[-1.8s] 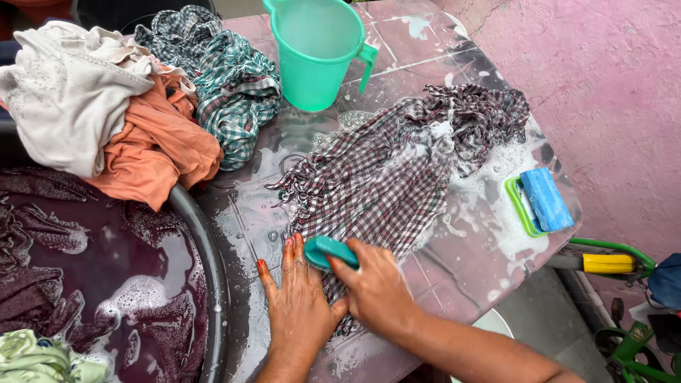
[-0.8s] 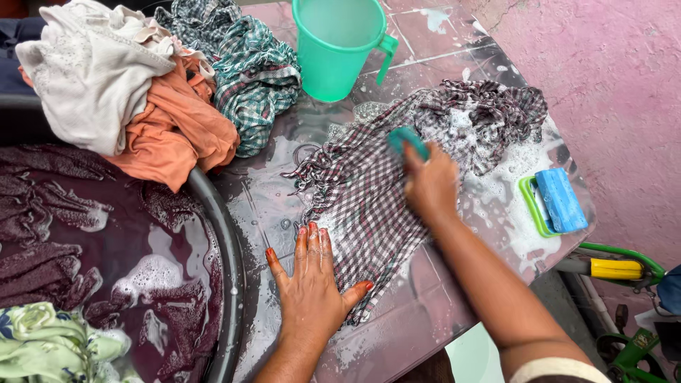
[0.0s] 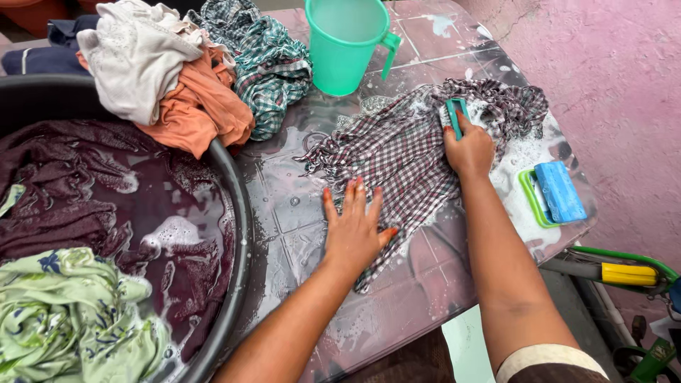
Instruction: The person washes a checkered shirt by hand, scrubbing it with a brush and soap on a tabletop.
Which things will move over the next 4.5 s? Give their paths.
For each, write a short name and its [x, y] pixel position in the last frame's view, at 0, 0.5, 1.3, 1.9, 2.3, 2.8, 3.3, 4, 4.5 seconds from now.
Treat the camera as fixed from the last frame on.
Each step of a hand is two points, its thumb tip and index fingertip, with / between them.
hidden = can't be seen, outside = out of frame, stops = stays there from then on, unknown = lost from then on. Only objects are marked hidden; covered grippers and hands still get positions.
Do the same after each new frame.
maroon checkered shirt: [406, 162] [420, 177] [416, 184] [397, 192] [396, 195] [403, 196] [406, 193] [414, 190] [392, 178]
teal scrub brush: [458, 117] [483, 189] [377, 189] [454, 137] [434, 133] [449, 133] [456, 135] [490, 131] [499, 144]
left hand: [397, 228]/[377, 185] [389, 252]/[369, 241] [309, 261]/[292, 266] [318, 258]/[305, 265] [314, 261]/[300, 268] [322, 260]/[310, 267] [316, 263]/[302, 268] [366, 146]/[370, 139] [449, 241]/[450, 212]
right hand: [447, 129]/[457, 112] [472, 199]/[484, 182] [384, 208]/[391, 204] [445, 156]/[447, 133] [420, 156]/[417, 134] [437, 155]/[435, 133] [447, 151]/[450, 134] [475, 149]/[492, 132] [485, 153]/[501, 143]

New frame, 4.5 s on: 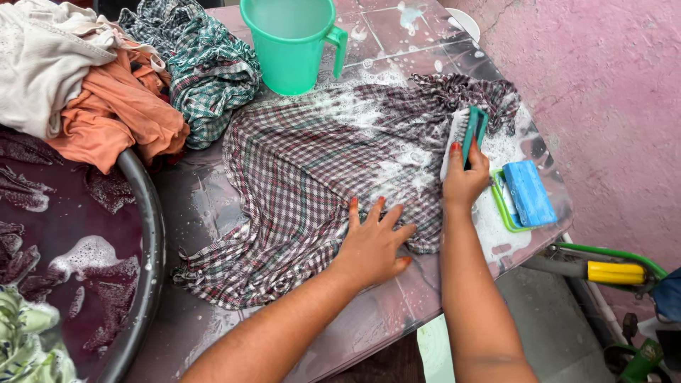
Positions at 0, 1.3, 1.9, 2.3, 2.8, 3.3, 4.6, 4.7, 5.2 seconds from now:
maroon checkered shirt: [346, 176] [319, 177] [315, 167] [309, 174] [308, 176] [323, 181] [342, 210] [331, 214] [327, 210]
teal scrub brush: [468, 136] [416, 151] [308, 206] [396, 141] [385, 135] [422, 115] [290, 232] [369, 179] [393, 152]
left hand: [405, 242]/[407, 211] [230, 271]/[242, 264] [233, 273]/[243, 264] [229, 274]/[241, 266] [227, 277]/[238, 271] [278, 274]/[266, 248] [271, 259]/[254, 264] [266, 260]/[250, 269] [264, 261]/[250, 271]
right hand: [454, 146]/[471, 134] [402, 186]/[402, 160] [338, 230]/[332, 200] [387, 171]/[396, 148] [382, 167]/[381, 144] [419, 130]/[429, 113] [320, 254]/[310, 226] [374, 213]/[367, 190] [393, 186]/[388, 165]

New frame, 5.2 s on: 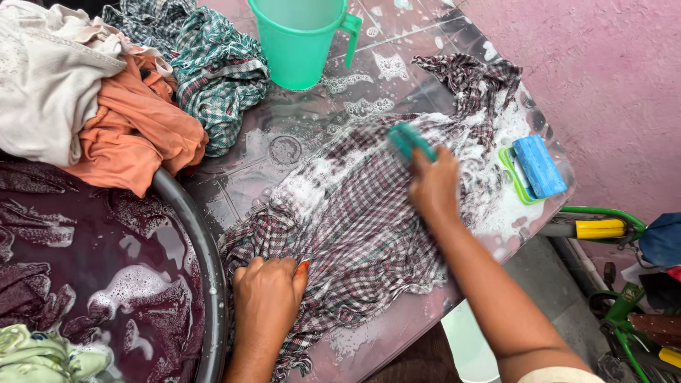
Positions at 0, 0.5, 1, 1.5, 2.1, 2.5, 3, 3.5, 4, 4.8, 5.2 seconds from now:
maroon checkered shirt: [362, 207] [366, 208] [365, 206] [365, 207] [374, 209] [388, 207] [351, 192] [333, 193] [331, 186] [335, 174] [332, 178]
teal scrub brush: [412, 144] [430, 131] [420, 109] [406, 108] [431, 107] [487, 109] [471, 108] [468, 116] [409, 152] [317, 225] [331, 200]
left hand: [306, 265]/[291, 278] [307, 266]/[292, 277] [308, 266]/[294, 279] [306, 265]/[294, 276] [304, 265]/[291, 268] [399, 158]/[370, 134] [257, 128]/[253, 126] [395, 223]/[398, 219] [310, 281]/[297, 290] [316, 277]/[308, 281] [313, 283]/[308, 290]
right hand: [415, 176]/[408, 157] [419, 161]/[413, 140] [410, 131]/[421, 112] [397, 132]/[392, 106] [429, 123]/[435, 102] [479, 122]/[485, 107] [469, 122]/[477, 105] [464, 121]/[462, 111] [413, 189]/[400, 161] [352, 228]/[340, 208] [363, 213]/[358, 187]

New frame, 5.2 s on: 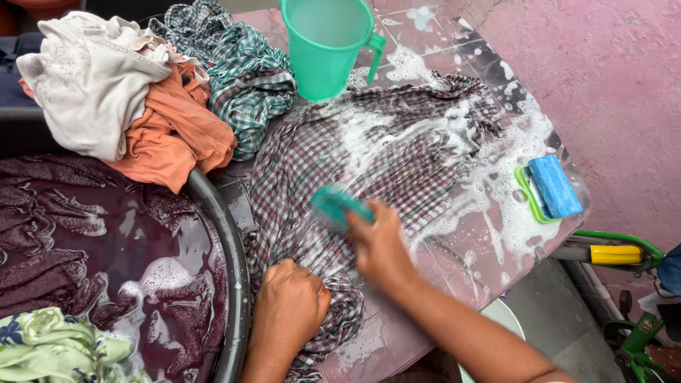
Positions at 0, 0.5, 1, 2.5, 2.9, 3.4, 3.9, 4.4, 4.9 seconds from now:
maroon checkered shirt: [346, 186] [350, 183] [344, 188] [378, 208] [377, 212] [371, 215] [375, 221] [385, 222] [393, 214]
teal scrub brush: [343, 207] [337, 217] [424, 106] [401, 151] [430, 127] [418, 129] [416, 116] [479, 119] [487, 135]
left hand: [321, 288]/[315, 295] [325, 285]/[319, 291] [379, 250]/[373, 221] [345, 275]/[322, 284] [339, 278]/[319, 289] [336, 276]/[316, 287] [330, 270]/[315, 272] [330, 206]/[331, 200] [358, 191]/[350, 172]
right hand: [374, 222]/[371, 197] [366, 231]/[353, 207] [422, 128]/[427, 109] [409, 186]/[421, 166] [418, 163]/[419, 138] [413, 162]/[415, 139] [418, 136]/[420, 113] [464, 140]/[474, 122] [475, 147]/[490, 133]

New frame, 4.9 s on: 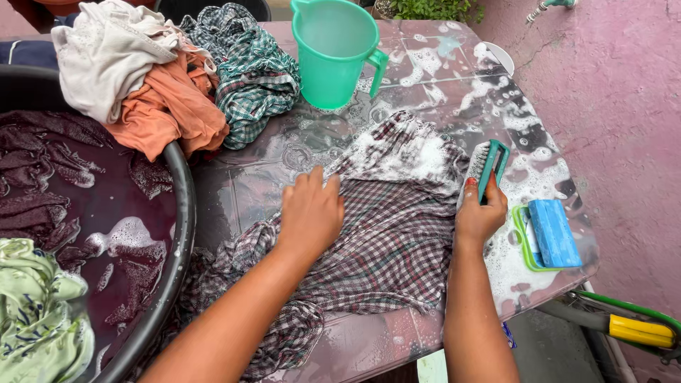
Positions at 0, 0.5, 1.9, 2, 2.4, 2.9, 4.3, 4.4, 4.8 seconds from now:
maroon checkered shirt: [367, 234] [372, 228] [344, 230] [347, 227] [357, 234] [355, 230] [346, 221] stops
teal scrub brush: [486, 171] [456, 145] [390, 208] [448, 169] [458, 167] [463, 185] [401, 168] [384, 185] [347, 217]
left hand: [336, 205]/[331, 186] [354, 179]/[361, 153] [315, 271]/[328, 262] [316, 267]/[326, 259] [352, 181]/[353, 148] [355, 228]/[357, 198] [334, 262]/[334, 265] stops
right hand: [472, 182]/[491, 170] [452, 155]/[463, 144] [398, 236]/[392, 218] [440, 199]/[441, 177] [451, 185]/[465, 168] [456, 205]/[477, 169] [375, 194]/[389, 165] [375, 201]/[388, 173] [362, 212]/[372, 180]

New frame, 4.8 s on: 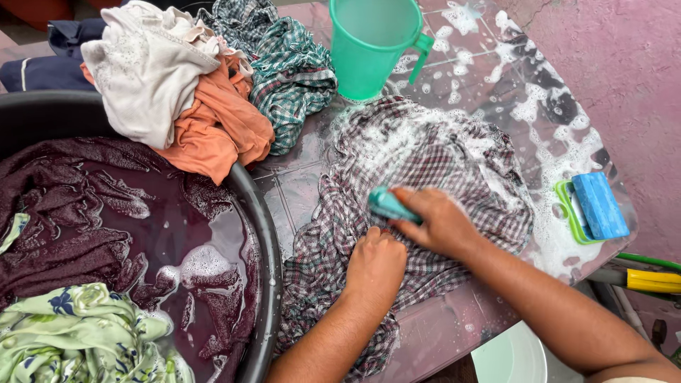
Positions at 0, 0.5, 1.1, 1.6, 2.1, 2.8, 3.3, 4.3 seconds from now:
maroon checkered shirt: [396, 213] [396, 212] [394, 207] [405, 228] [360, 259] [350, 253] [349, 252] [332, 258]
teal scrub brush: [395, 206] [445, 138] [430, 118] [540, 156] [565, 171] [497, 173] [457, 160] [551, 225]
left hand: [389, 255]/[389, 255] [389, 254]/[388, 256] [385, 251]/[384, 254] [397, 162]/[351, 146] [470, 250]/[474, 215] [369, 247]/[376, 231] [368, 248]/[376, 231] [484, 236]/[461, 180]
right hand: [411, 200]/[417, 166] [426, 172]/[438, 139] [417, 143]/[432, 111] [550, 137]/[526, 130] [571, 152]/[551, 137] [456, 180]/[457, 155] [430, 180]/[431, 157] [515, 214]/[534, 200]

